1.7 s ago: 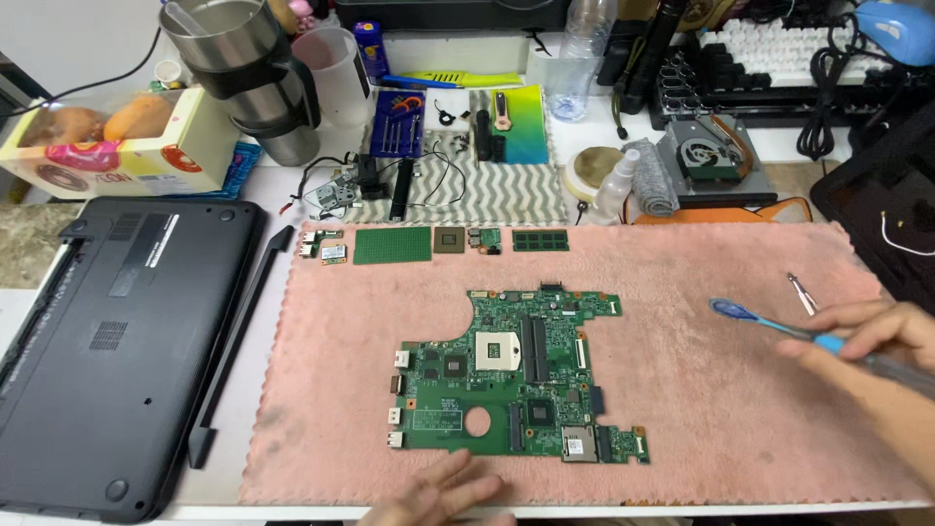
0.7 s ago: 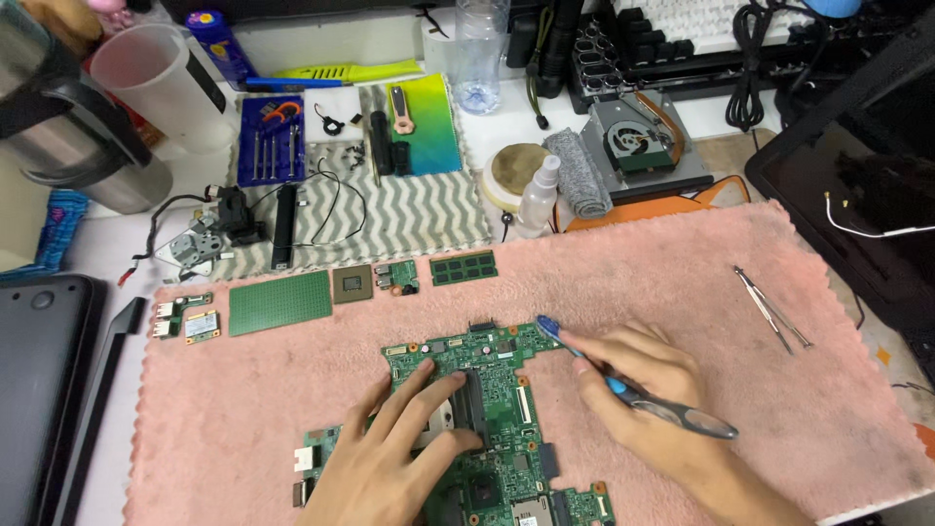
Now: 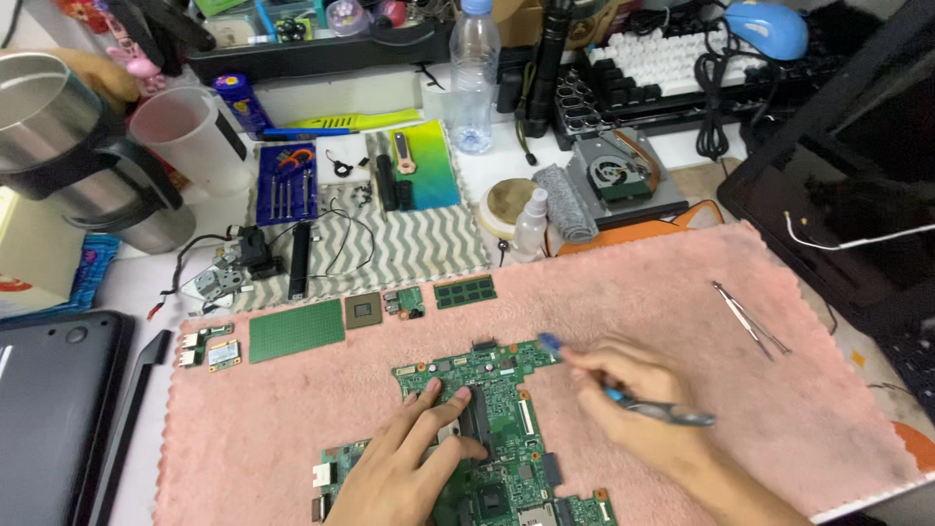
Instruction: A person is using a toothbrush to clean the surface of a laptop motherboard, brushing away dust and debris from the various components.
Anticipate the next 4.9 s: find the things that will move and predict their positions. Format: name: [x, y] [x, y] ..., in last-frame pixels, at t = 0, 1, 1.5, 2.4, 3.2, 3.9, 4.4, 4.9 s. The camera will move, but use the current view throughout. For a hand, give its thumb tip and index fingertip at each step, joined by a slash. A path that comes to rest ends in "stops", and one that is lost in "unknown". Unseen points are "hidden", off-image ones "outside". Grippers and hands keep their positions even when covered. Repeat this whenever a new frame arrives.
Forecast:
blue and grey toothbrush: [631, 403] [657, 396] [660, 395] [646, 394] [623, 404] [596, 389] [582, 383] [590, 389]
left hand: outside/[479, 459] [479, 457]/[483, 466] [487, 460]/[488, 457] [479, 523]/[474, 443] [482, 433]/[495, 419] [483, 484]/[481, 440] [486, 486]/[489, 444] [475, 442]/[495, 423]
right hand: [576, 374]/[561, 362] [597, 369]/[582, 361] [594, 359]/[582, 335] [589, 364]/[574, 333] [579, 373]/[558, 349] [568, 373]/[546, 352] [547, 363]/[535, 353] [548, 378]/[539, 367]

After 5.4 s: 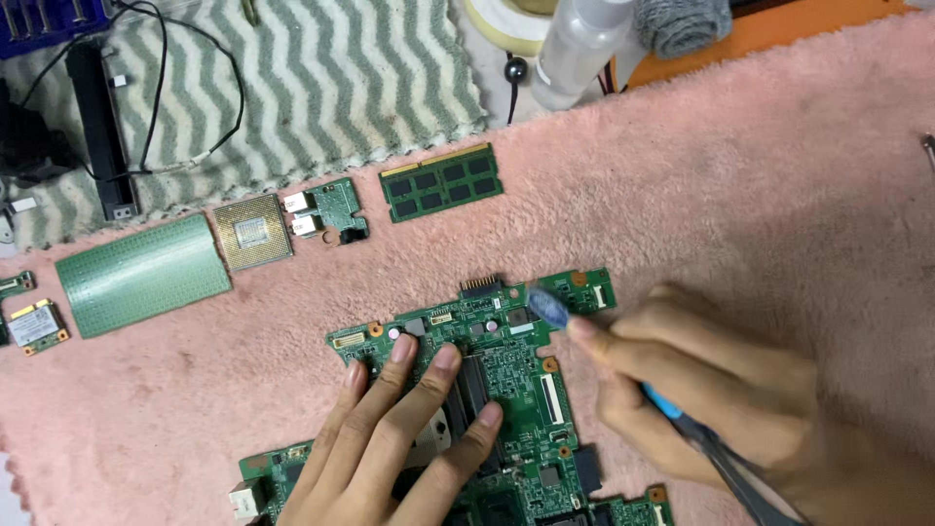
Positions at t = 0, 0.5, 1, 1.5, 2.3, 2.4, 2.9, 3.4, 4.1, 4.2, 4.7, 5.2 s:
blue and grey toothbrush: [682, 422] [708, 424] [692, 399] [685, 423] [737, 448] [715, 445] [726, 423] [750, 404] [771, 380] [758, 378] [683, 314] [691, 301]
left hand: [474, 438]/[499, 409] [472, 454]/[502, 412] [469, 439]/[499, 406] [462, 460]/[493, 413] [475, 485]/[498, 417] [479, 480]/[501, 416] [477, 466]/[500, 411] [475, 444]/[492, 410] [475, 516]/[437, 456] [454, 512]/[404, 481] outside/[426, 387] [444, 429]/[449, 375]
right hand: [605, 351]/[581, 323] [617, 338]/[579, 316] [597, 359]/[548, 320] [595, 376]/[561, 343] [626, 387]/[599, 368] [623, 365]/[592, 343] [634, 344]/[608, 318] [664, 339]/[629, 328] [633, 339]/[609, 308] [621, 338]/[601, 320] [570, 313]/[542, 303] [575, 306]/[547, 296]

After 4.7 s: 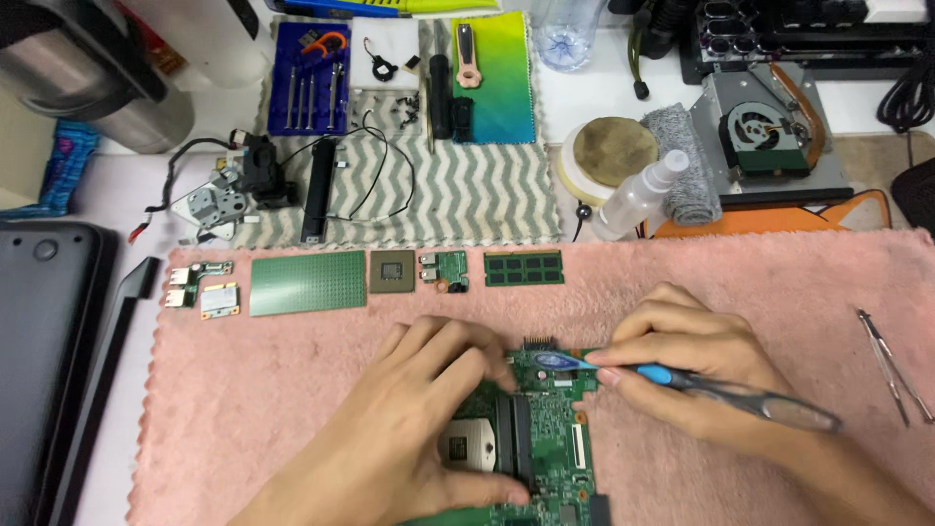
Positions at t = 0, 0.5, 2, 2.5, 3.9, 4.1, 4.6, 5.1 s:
blue and grey toothbrush: [684, 381] [690, 374] [719, 391] [676, 398] [649, 428] [633, 464] [607, 471] [629, 473]
left hand: [532, 507]/[505, 393] [508, 432]/[508, 403] [512, 480]/[513, 409] [507, 460]/[509, 408] [505, 497]/[502, 408] [507, 497]/[500, 407] [516, 500]/[501, 408] [518, 499]/[503, 415]
right hand: [604, 372]/[586, 359] [607, 370]/[589, 357] [636, 388]/[620, 375] [601, 403]/[580, 382] [587, 402]/[574, 393] [592, 414]/[581, 409] [574, 418]/[572, 431] [585, 413]/[586, 407]

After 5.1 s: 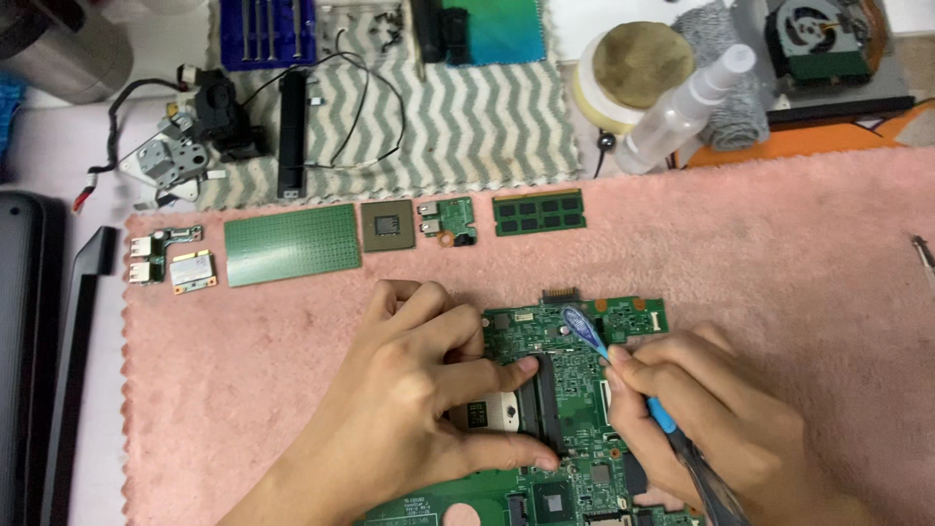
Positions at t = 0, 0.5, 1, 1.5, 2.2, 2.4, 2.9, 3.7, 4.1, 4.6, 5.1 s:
blue and grey toothbrush: [672, 432] [707, 429] [751, 394] [705, 332] [653, 376] [637, 375] [647, 398] [683, 337] [679, 332] [672, 331] [674, 322]
left hand: [551, 470]/[526, 379] [555, 471]/[532, 373] [557, 477]/[534, 366] [549, 468]/[509, 390] [538, 472]/[514, 380] [537, 470]/[515, 377] [539, 472]/[517, 382] stops
right hand: [617, 370]/[619, 364] [644, 379]/[630, 373] [661, 364]/[642, 346] [615, 324]/[607, 325] [587, 368]/[556, 329] [584, 392]/[543, 341] [608, 391]/[569, 345] [590, 343]/[570, 332] [589, 340]/[563, 336] [574, 336]/[556, 337] [597, 339]/[553, 324]

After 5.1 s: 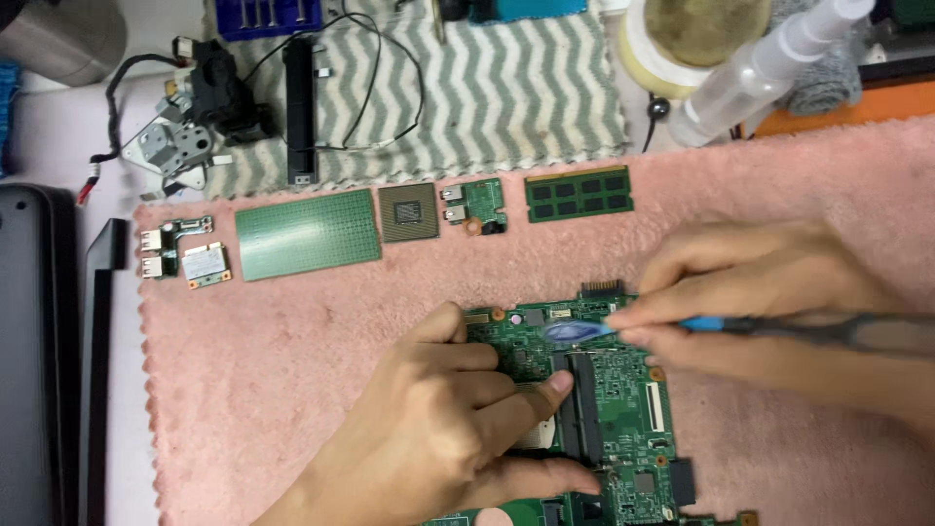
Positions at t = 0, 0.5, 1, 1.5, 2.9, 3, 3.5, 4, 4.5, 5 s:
blue and grey toothbrush: [742, 326] [717, 326] [693, 332] [747, 347] [772, 345] [738, 339] [707, 332] [708, 334] [657, 341] [667, 335]
left hand: [595, 483]/[552, 389] [583, 481]/[556, 379] [582, 474]/[556, 380] [583, 481]/[554, 383] [464, 439]/[462, 310] [475, 433]/[479, 314] [477, 427]/[481, 313] stops
right hand: [646, 340]/[596, 323] [619, 333]/[573, 326] [592, 335]/[566, 333] [641, 351]/[619, 345] [643, 338]/[634, 331] [617, 342]/[615, 330] [599, 348]/[591, 334] [613, 350]/[593, 331] [546, 349]/[548, 341] [575, 354]/[564, 336]

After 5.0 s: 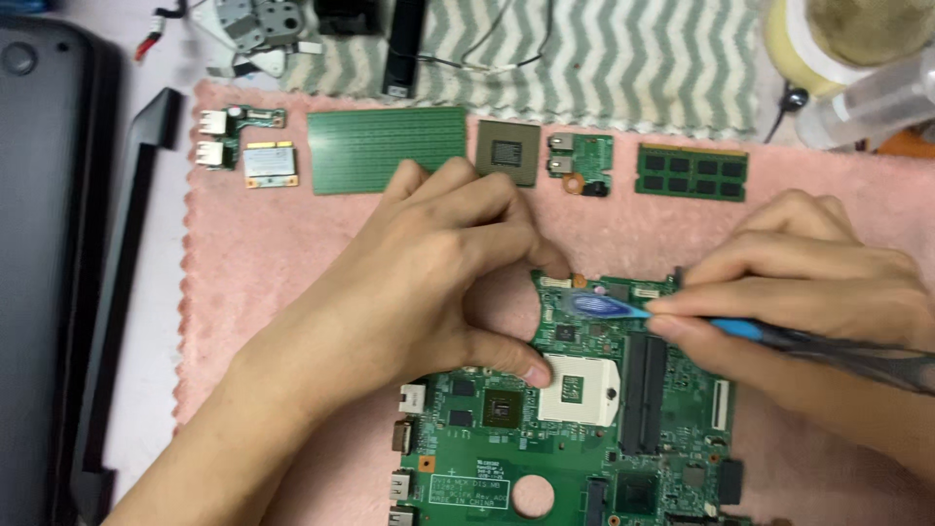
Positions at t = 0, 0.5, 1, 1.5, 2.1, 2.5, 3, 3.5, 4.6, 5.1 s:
blue and grey toothbrush: [777, 338] [711, 337] [766, 337] [788, 325] [792, 325] [749, 351] [837, 353] [812, 352] outside outside
green laptop motherboard: [599, 430] [599, 430] [599, 430] [599, 430] [599, 430] [599, 430] [599, 430] [599, 430] [624, 501] [735, 487]
left hand: [547, 398]/[561, 279] [543, 396]/[558, 274] [545, 401]/[554, 240] [543, 404]/[550, 234] [546, 398]/[546, 232] [549, 400]/[553, 271] [544, 397]/[562, 281] [542, 395]/[564, 273] [678, 374]/[629, 382] outside/[646, 472]
right hand: [660, 340]/[651, 319] [587, 312]/[591, 300] [650, 331]/[641, 311] [639, 294]/[649, 288] [657, 314]/[661, 299] [618, 327]/[619, 313] [706, 338]/[689, 326] [683, 355]/[667, 320] outside outside

